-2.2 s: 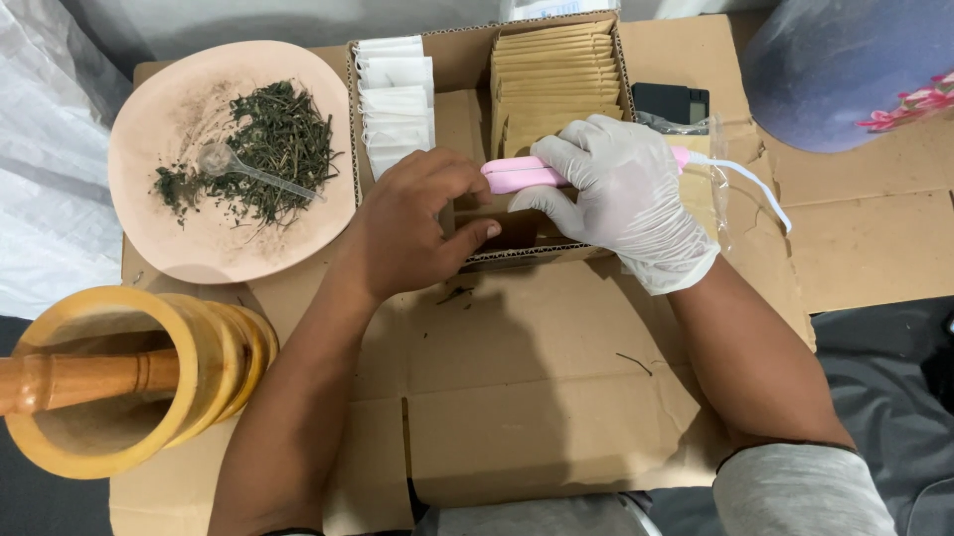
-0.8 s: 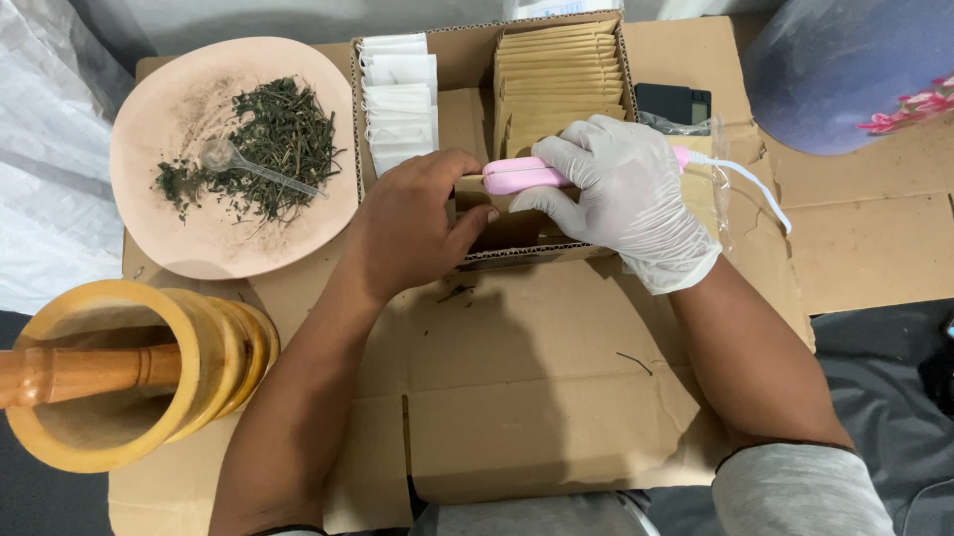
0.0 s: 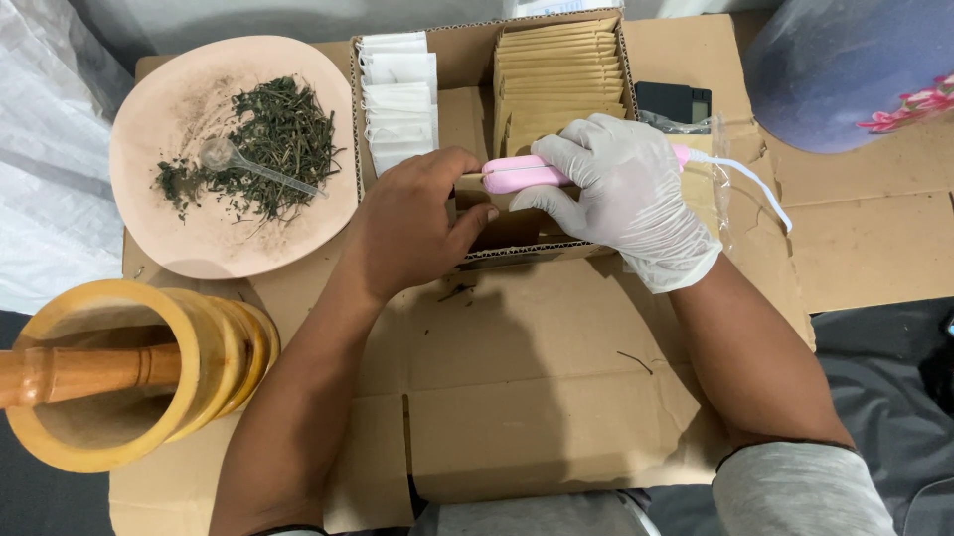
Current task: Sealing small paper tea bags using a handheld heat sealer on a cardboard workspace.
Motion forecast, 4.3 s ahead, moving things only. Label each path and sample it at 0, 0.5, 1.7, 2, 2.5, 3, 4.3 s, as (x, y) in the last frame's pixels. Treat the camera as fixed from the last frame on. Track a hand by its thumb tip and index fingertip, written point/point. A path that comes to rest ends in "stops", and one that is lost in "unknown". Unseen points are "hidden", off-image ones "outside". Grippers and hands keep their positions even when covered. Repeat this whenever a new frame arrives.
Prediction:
left hand: (494, 206)/(480, 174) (495, 206)/(479, 172) (498, 206)/(480, 173) (497, 206)/(478, 175) (485, 209)/(466, 182) (491, 208)/(469, 182) (468, 205)/(462, 177)
right hand: (514, 190)/(544, 167) (517, 191)/(546, 167) (514, 191)/(542, 165) (513, 193)/(544, 167) (514, 193)/(545, 167) (516, 194)/(544, 166) (509, 192)/(531, 131)

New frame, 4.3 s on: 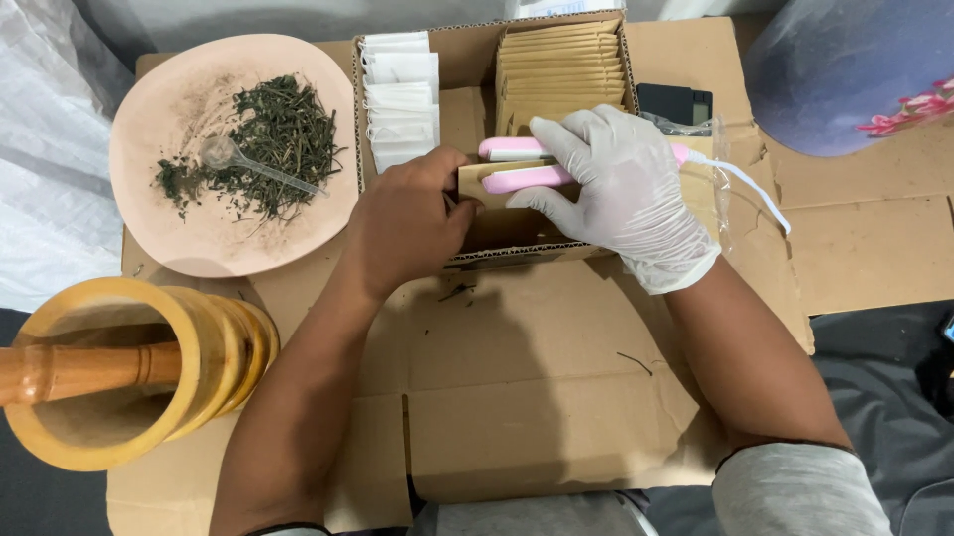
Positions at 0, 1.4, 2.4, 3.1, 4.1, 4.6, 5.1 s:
brown paper tea sachet: (499, 199) (503, 173) (508, 171) (500, 176) (498, 205) stops
left hand: (469, 205)/(463, 177) (472, 200)/(471, 131) (474, 200)/(472, 131) (474, 200)/(473, 130) (480, 198)/(471, 137) (507, 200)/(491, 161) (492, 180)/(480, 157)
right hand: (511, 193)/(532, 132) (509, 204)/(498, 134) (510, 202)/(512, 125) (504, 205)/(498, 136) (509, 198)/(505, 147) (513, 195)/(514, 159) (522, 201)/(520, 141)

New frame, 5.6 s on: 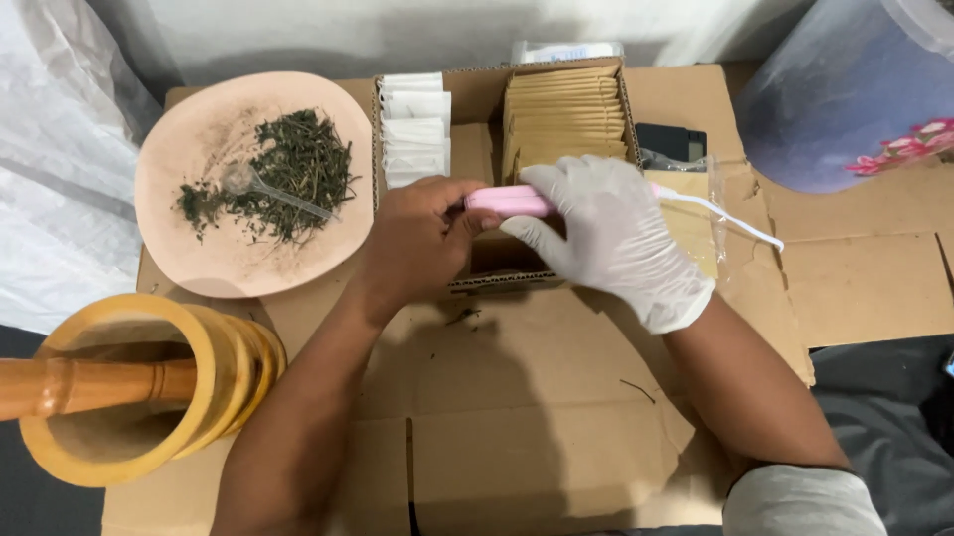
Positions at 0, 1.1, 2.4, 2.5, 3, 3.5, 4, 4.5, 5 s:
left hand: (502, 208)/(490, 189) (519, 244)/(494, 257) (520, 246)/(489, 264) (521, 245)/(490, 263) (520, 246)/(495, 260) stops
right hand: (506, 227)/(525, 179) (506, 223)/(531, 206) (505, 217)/(524, 199) stops

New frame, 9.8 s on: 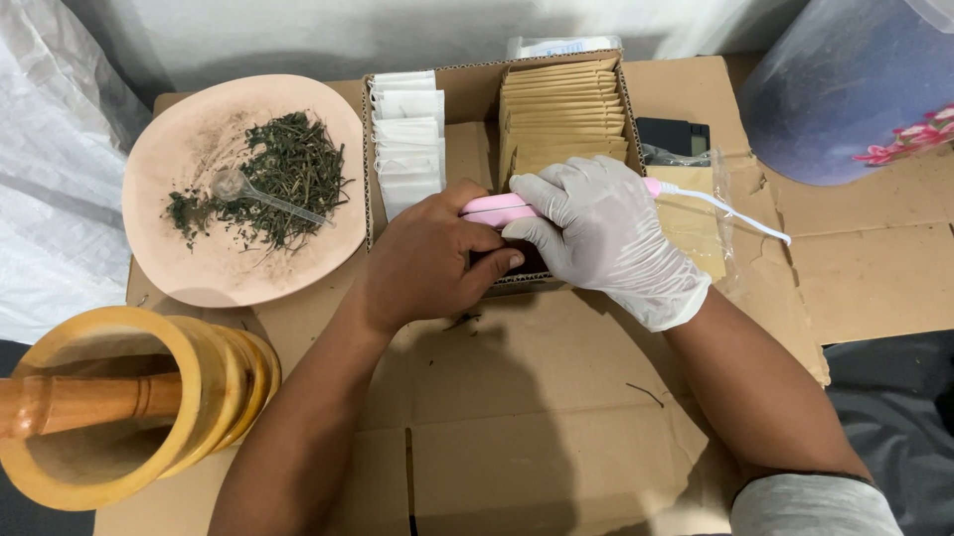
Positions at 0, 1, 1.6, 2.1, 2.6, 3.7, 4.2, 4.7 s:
pink handheld heat sealer: (555, 201) (552, 200) (599, 167) (576, 327) (564, 338) (581, 334) stops
brown paper tea sachet: hidden (507, 241) (513, 228) (514, 234) (519, 232) (555, 231) stops
left hand: (515, 250)/(498, 259) (491, 235)/(468, 172) (482, 228)/(475, 169) (489, 212)/(482, 222) (491, 207)/(489, 222) (504, 244)/(499, 225) (501, 241)/(518, 207) (526, 206)/(519, 220)
right hand: (505, 225)/(514, 193) (505, 224)/(514, 183) (567, 216)/(575, 117) (537, 351)/(586, 338) (553, 349)/(549, 325) (590, 202)/(562, 193) (573, 226)/(569, 196) (574, 212)/(566, 189)

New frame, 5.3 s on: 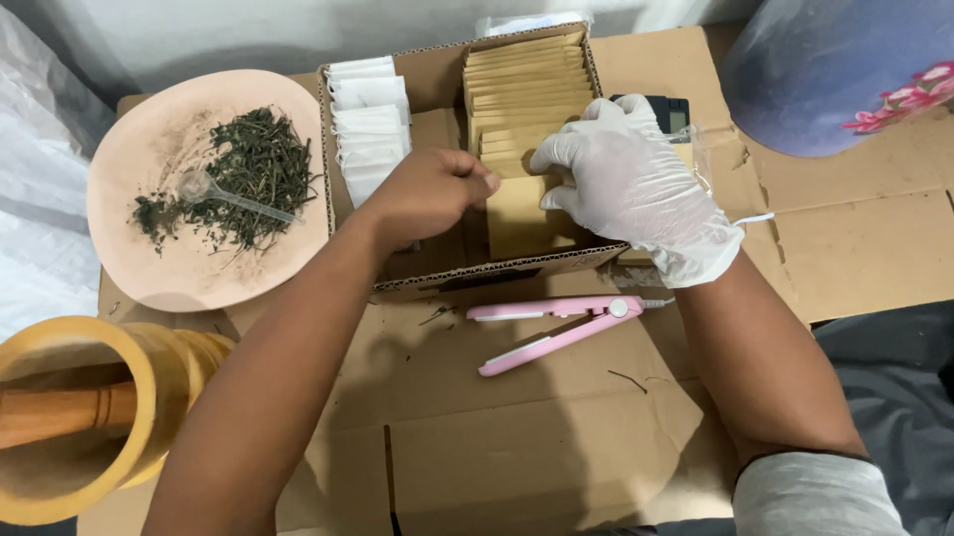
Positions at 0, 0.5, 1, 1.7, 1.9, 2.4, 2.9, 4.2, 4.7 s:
brown paper tea sachet: (531, 211) (530, 210) (528, 210) (524, 183) (523, 180) (524, 186) (521, 190) (529, 200) (529, 200)
row of brown paper sachets: (529, 101) (529, 101) (527, 103) (523, 92) (521, 90) (521, 93) (522, 97) (519, 102) (511, 95)
left hand: (496, 179)/(494, 199) (492, 191)/(475, 179) (485, 209)/(475, 181) (481, 214)/(475, 185) (486, 207)/(472, 171) (492, 205)/(486, 123) (516, 204)/(464, 90) (502, 183)/(481, 65) (509, 148)/(473, 49)
right hand: (550, 197)/(536, 173) (550, 196)/(546, 170) (540, 225)/(542, 157) (539, 179)/(549, 130) (545, 175)/(547, 134) (543, 187)/(530, 130) (522, 187)/(520, 116) (499, 157)/(518, 59) (487, 127)/(508, 45)

